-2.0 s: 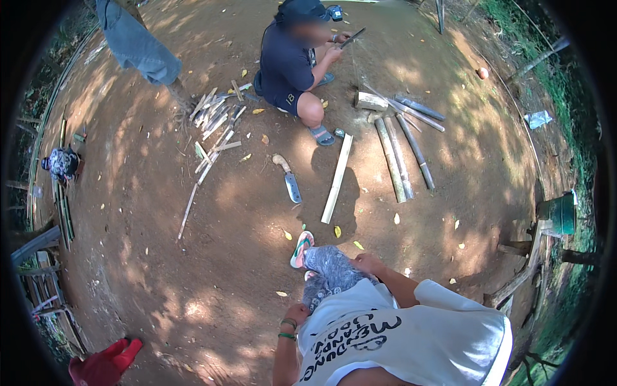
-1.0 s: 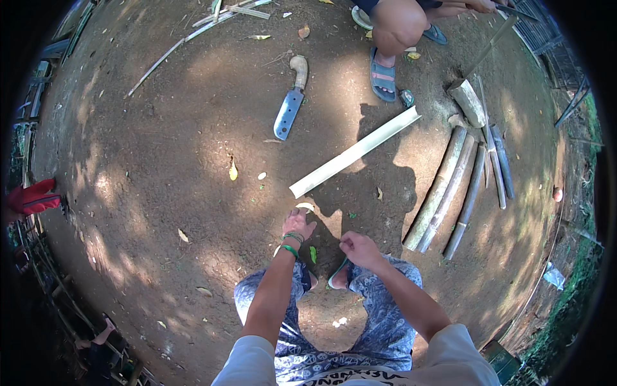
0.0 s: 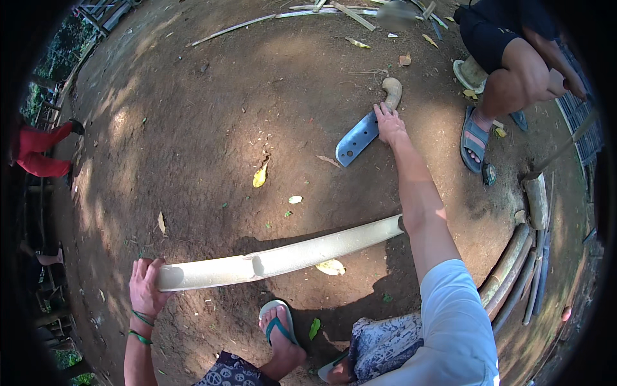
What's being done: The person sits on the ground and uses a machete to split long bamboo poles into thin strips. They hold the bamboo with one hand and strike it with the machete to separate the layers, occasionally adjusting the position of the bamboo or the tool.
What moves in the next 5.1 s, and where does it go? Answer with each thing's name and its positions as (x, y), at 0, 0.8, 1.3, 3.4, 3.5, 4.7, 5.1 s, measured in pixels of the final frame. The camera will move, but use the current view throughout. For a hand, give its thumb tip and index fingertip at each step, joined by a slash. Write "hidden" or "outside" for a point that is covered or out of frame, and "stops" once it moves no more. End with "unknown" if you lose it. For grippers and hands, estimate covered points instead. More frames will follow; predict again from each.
wide split bamboo half: (284, 258) (245, 280) (284, 318) (171, 70) (172, 70) (188, 71) (175, 67)
broad cleaver with holes in blade: (368, 128) (379, 140) (415, 159) stops
left hand: (179, 289)/(160, 262) (128, 339)/(90, 300) (79, 301)/(30, 262) (70, 38)/(71, 30) unknown
right hand: (384, 130)/(375, 104) (398, 137)/(393, 123) (470, 162)/(476, 152) (492, 205)/(504, 188) (493, 204)/(506, 187) (459, 190)/(464, 186) (461, 194)/(466, 190)

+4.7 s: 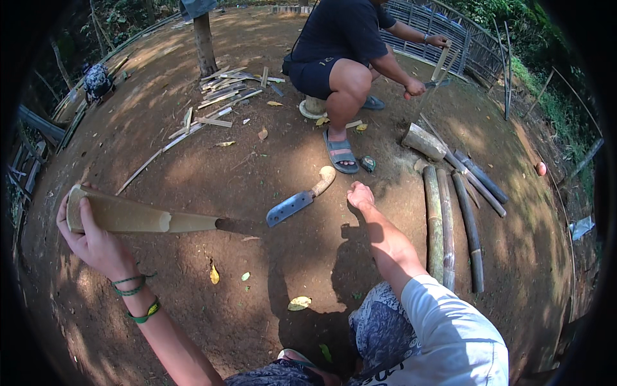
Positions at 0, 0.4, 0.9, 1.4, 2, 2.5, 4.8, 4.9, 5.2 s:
wide split bamboo half: (156, 221) (152, 221) (173, 225) (196, 212) (203, 216) (198, 217) hidden hidden (177, 180)
narrow machete with reddish handle: (431, 85) (431, 85) (431, 85) (431, 85) (431, 85) (431, 85) (271, 152) (270, 135) (265, 158)
left hand: (80, 201)/(72, 194) (79, 202)/(69, 197) (74, 196)/(68, 183) (103, 173)/(99, 158) (95, 180)/(96, 163) (94, 177)/(93, 161) unknown
right hand: (349, 192)/(352, 186) (353, 194)/(356, 188) (359, 195)/(361, 191) (365, 195)/(368, 192) (362, 197)/(372, 187) (354, 213)/(356, 217) (302, 183)/(301, 176) (302, 192)/(306, 185) (299, 204)/(306, 213)

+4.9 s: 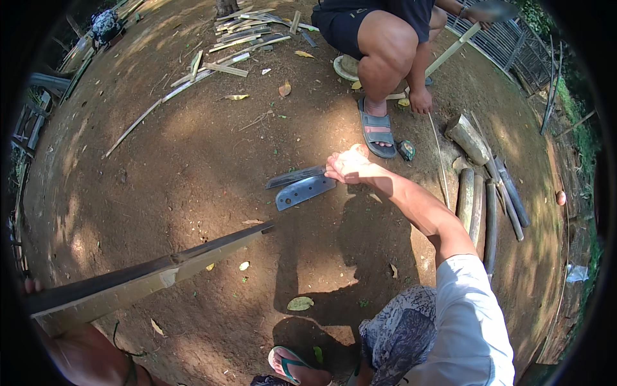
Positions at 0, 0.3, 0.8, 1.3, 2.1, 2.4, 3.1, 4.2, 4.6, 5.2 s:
wide split bamboo half: hidden (100, 363) outside (389, 198) (415, 189) stops
narrow machete with reddish handle: (307, 175) (283, 243) hidden hidden hidden hidden hidden (159, 380) (166, 377) hidden
bunch of bamboo strips: hidden hidden hidden hidden (572, 169) (572, 169) (572, 169) (254, 192) (253, 188) (213, 174)
right hand: (328, 175)/(334, 166) (328, 227)/(335, 233) (367, 302)/(357, 306) (445, 302)/(425, 298) (338, 316)/(354, 282) (388, 247)/(407, 195) (435, 176)/(452, 124) (263, 225)/(289, 208) (255, 226)/(279, 217) (223, 248)/(232, 235)

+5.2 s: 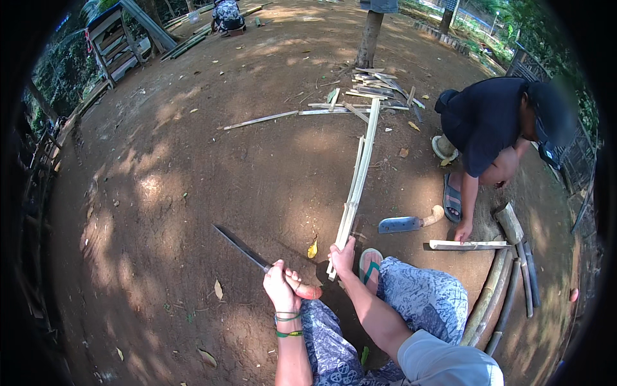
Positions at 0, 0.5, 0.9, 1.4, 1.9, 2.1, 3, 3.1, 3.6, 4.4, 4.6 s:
narrow machete with reddish handle: (262, 264) (272, 153) (265, 90) (292, 130) (342, 110) (345, 105) (329, 114) (319, 128) (301, 129) (285, 130) (280, 127)
bunch of bamboo strips: (356, 188) (302, 186) (288, 163) (291, 147) stops
single thin bamboo strip: (293, 118) (293, 118) (293, 118) (293, 118) (293, 118) (295, 123) (312, 105) (316, 99) (305, 76) (274, 73) (268, 61)
left hand: (279, 262)/(281, 266) (287, 162)/(288, 169) (278, 101)/(277, 107) (293, 123)/(290, 141) (312, 167)/(301, 166) (307, 194)/(296, 190) (295, 159)/(296, 163) (302, 153)/(301, 157) (252, 90)/(275, 113) (244, 144)/(253, 141) (253, 138)/(250, 134)
right hand: (332, 245)/(342, 238) (284, 232)/(295, 233) (286, 218)/(296, 217) (300, 123)/(288, 136) (332, 120)/(337, 123) (335, 122)/(340, 123) (336, 132)/(342, 131) (333, 145)/(338, 143) (312, 151)/(319, 154) (273, 149)/(277, 148) (269, 150)/(273, 151)

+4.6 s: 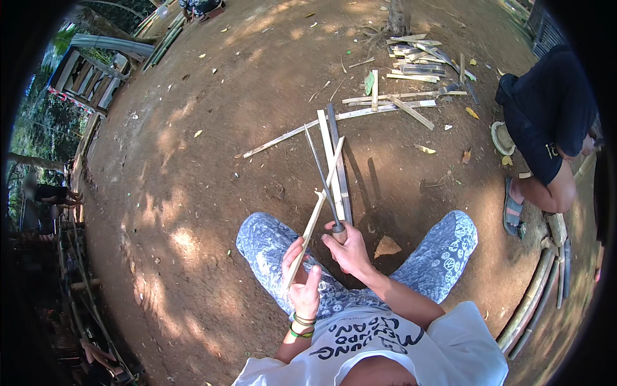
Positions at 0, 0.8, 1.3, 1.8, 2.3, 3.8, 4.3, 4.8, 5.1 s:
narrow machete with reddish handle: (329, 193) (341, 203) (347, 208) (343, 211) (339, 221) (335, 205) (372, 186) (375, 183) (352, 197)
single thin bamboo strip: (315, 214) (339, 206) (326, 197) (337, 200) (334, 197) (328, 193) (328, 189) (334, 186) (343, 185)
left hand: (312, 268)/(301, 248) (237, 301)/(278, 260) (243, 272)/(284, 264) (264, 283)/(304, 275) (257, 270)/(293, 270) (233, 248)/(267, 253) (226, 239)/(259, 244) (228, 235)/(264, 242) (245, 246)/(280, 254)
right hand: (325, 237)/(329, 232) (352, 243)/(363, 246) (370, 238)/(374, 247) (370, 248)/(373, 259) (368, 241)/(376, 249) (357, 231)/(365, 241) (379, 206)/(385, 218) (387, 202)/(392, 216) (373, 221)/(377, 230)

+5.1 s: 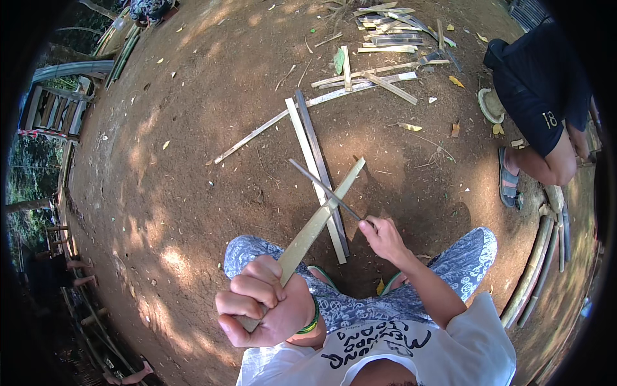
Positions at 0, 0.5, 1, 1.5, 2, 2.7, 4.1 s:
narrow machete with reddish handle: (335, 198) (353, 176) (372, 176) (377, 179) (324, 238) (333, 237) (363, 198)
single thin bamboo strip: (318, 221) (313, 224) (317, 222) (299, 222) (360, 237) (365, 245) (358, 227)
left hand: (214, 321)/(256, 317) (210, 314)/(250, 312) (211, 314)/(251, 309) (192, 311)/(221, 270) (297, 346)/(329, 323) (311, 349)/(336, 326) (302, 358)/(329, 336)
right hand: (362, 223)/(368, 230) (369, 196)/(377, 206) (379, 194)/(385, 205) (388, 195)/(389, 217) (374, 280)/(374, 290) (370, 278)/(370, 277) (383, 227)/(386, 239)

